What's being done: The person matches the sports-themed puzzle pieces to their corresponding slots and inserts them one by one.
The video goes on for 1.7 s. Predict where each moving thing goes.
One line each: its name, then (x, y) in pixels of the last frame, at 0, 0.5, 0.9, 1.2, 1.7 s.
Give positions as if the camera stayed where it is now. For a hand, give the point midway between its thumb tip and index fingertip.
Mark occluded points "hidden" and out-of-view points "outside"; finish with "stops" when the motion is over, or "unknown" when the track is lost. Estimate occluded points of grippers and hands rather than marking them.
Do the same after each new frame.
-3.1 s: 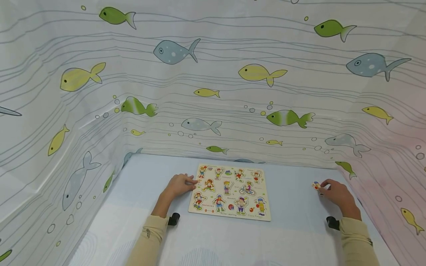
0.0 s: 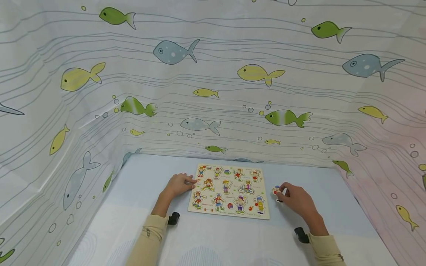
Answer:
small child-shaped puzzle piece: (277, 192) (269, 196) (262, 201) (260, 203) (259, 204)
right hand: (275, 195) (266, 199) (260, 202) (257, 204) (256, 206)

